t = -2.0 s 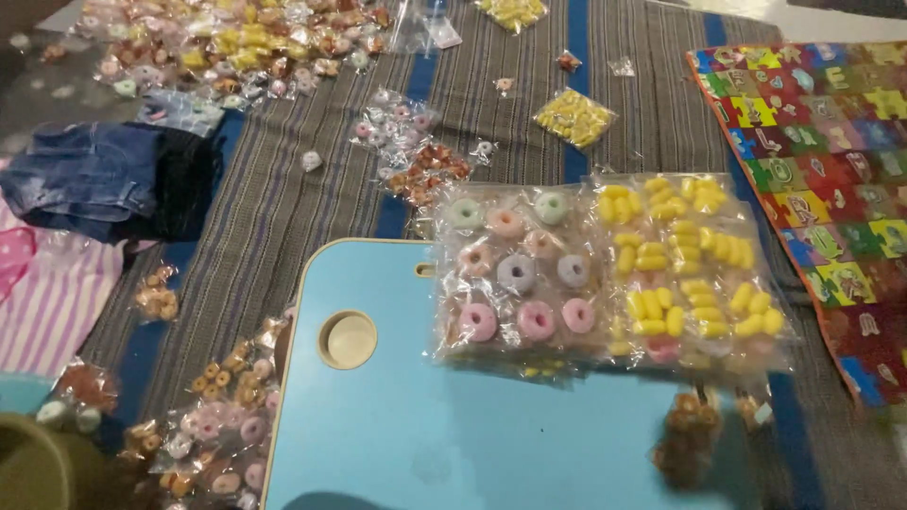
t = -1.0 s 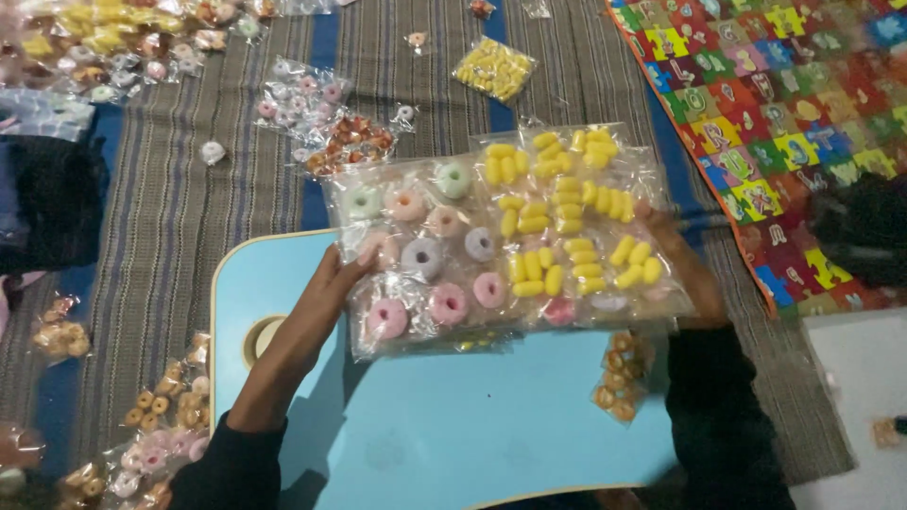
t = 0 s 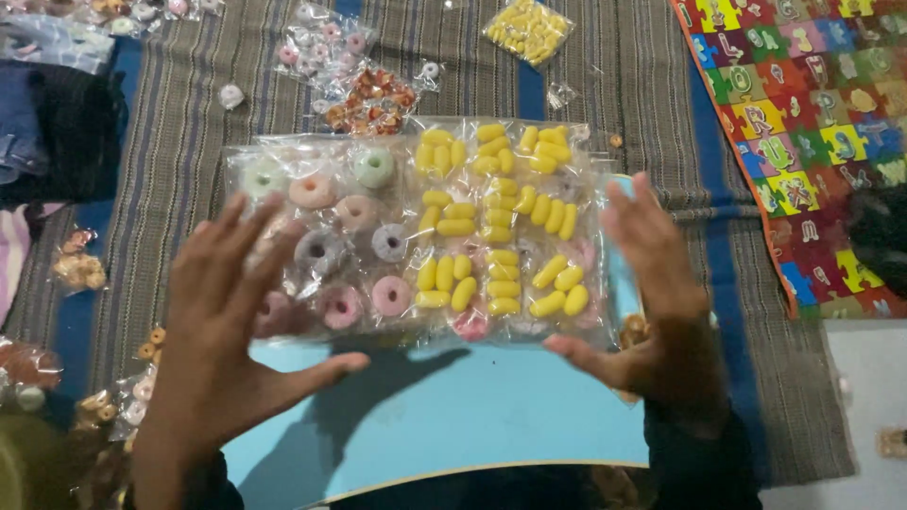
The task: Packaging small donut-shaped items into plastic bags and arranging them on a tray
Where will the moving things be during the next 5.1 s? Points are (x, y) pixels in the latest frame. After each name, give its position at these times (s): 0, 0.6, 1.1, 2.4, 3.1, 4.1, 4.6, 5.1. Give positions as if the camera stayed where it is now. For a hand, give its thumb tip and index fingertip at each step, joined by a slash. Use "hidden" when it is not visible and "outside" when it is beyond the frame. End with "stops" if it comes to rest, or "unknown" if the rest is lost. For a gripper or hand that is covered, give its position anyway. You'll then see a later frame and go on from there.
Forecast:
stack of clear packets topped with yellow candies: (500, 229) (499, 233) (500, 216) (528, 200) (523, 203) (508, 241) (500, 231) (528, 213)
left hand: (363, 372)/(298, 224) (382, 328)/(376, 244) (361, 254)/(351, 214) (459, 198)/(456, 178) (470, 226)/(451, 189) (421, 267)/(489, 217) (449, 320)/(486, 209) (470, 241)/(454, 230)
right hand: (545, 342)/(606, 213) (529, 278)/(519, 227) (552, 260)/(545, 229) (598, 213)/(599, 185) (589, 202)/(590, 164) (621, 372)/(589, 213) (556, 288)/(548, 212) (615, 293)/(599, 183)

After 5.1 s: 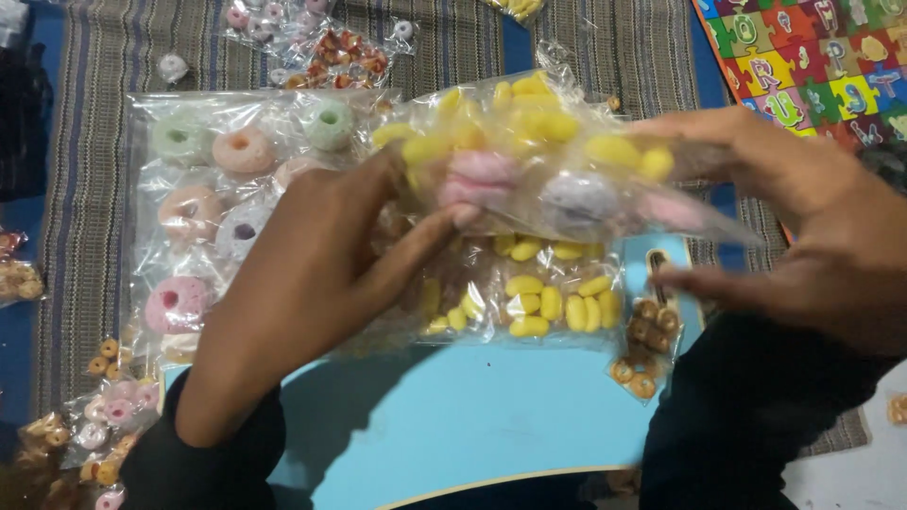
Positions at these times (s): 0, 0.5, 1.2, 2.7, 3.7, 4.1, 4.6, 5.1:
stack of clear packets topped with yellow candies: (536, 184) (526, 186) (533, 184) (549, 183) (553, 173) (558, 177) (561, 180) (558, 167)
left hand: (456, 226)/(436, 213) (463, 388)/(467, 192) (477, 260)/(430, 244) (480, 295)/(454, 208) (418, 272)/(445, 220) (502, 357)/(458, 206) (468, 294)/(448, 231) (465, 274)/(432, 231)
right hand: (654, 286)/(626, 139) (648, 190)/(634, 140) (610, 339)/(607, 171) (611, 272)/(620, 272) (580, 331)/(634, 302) (611, 282)/(651, 291) (585, 296)/(630, 262) (608, 289)/(610, 302)

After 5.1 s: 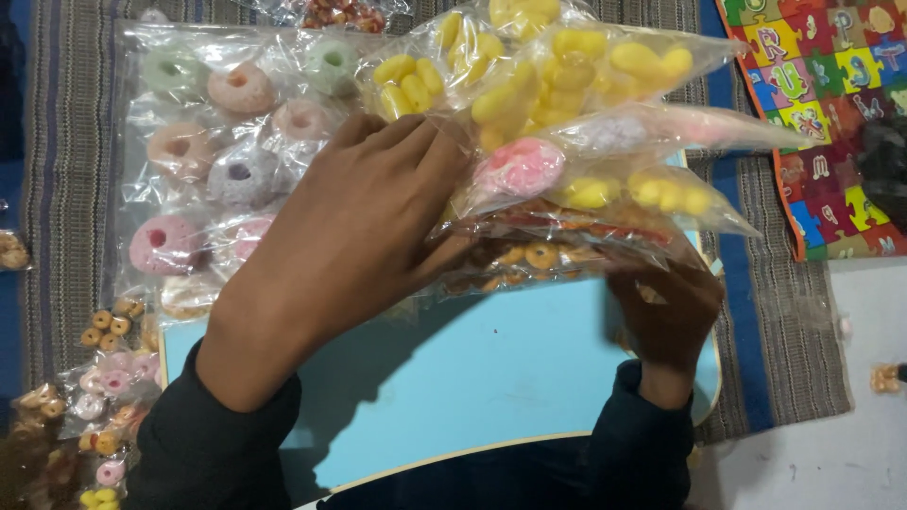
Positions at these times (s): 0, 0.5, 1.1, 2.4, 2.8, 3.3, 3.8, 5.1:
stack of clear packets topped with pastel donuts: (244, 167) (244, 167) (244, 167) (244, 167) (244, 167) (271, 185) (277, 174) (281, 180)
stack of clear packets topped with yellow candies: (570, 130) (572, 145) (583, 134) (541, 163) (544, 167) (533, 166) stops
left hand: (479, 234)/(447, 188) (506, 271)/(469, 177) (483, 255)/(456, 185) (507, 388)/(505, 175) (498, 252)/(486, 166) (293, 286)/(287, 185) (157, 309)/(141, 162) (152, 287)/(75, 197)
right hand: (616, 257)/(618, 270) (632, 259)/(623, 277) (611, 286)/(665, 254) (674, 282)/(719, 171) (542, 260)/(522, 217) (383, 321)/(363, 209) (403, 156)/(396, 108) (365, 240)/(341, 195)

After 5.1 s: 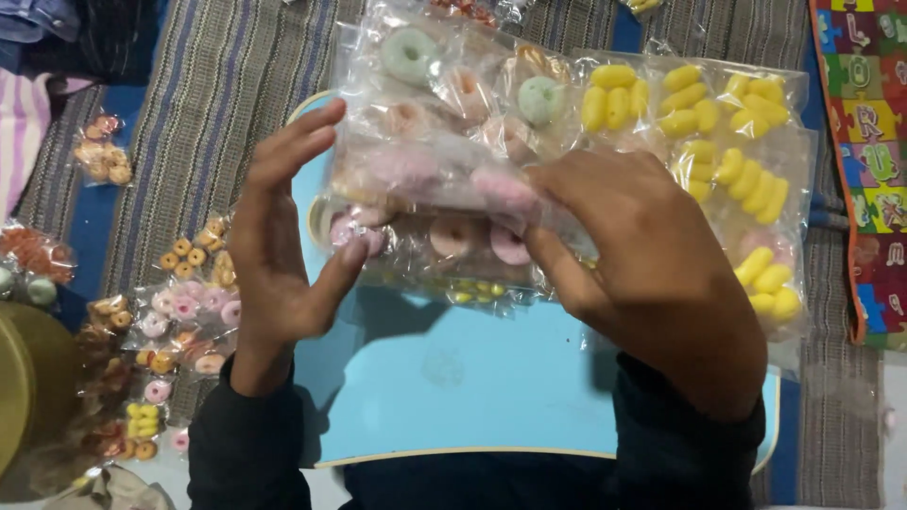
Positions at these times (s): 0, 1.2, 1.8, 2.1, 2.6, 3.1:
left hand: (356, 231)/(326, 138) (375, 272)/(350, 173) (376, 194)/(352, 165) (396, 289)/(356, 152) (393, 254)/(365, 162) (390, 224)/(360, 175)
right hand: (532, 229)/(515, 183) (532, 203)/(528, 155) (498, 219)/(510, 162) (508, 210)/(526, 147) (528, 205)/(536, 152) (464, 263)/(529, 165)

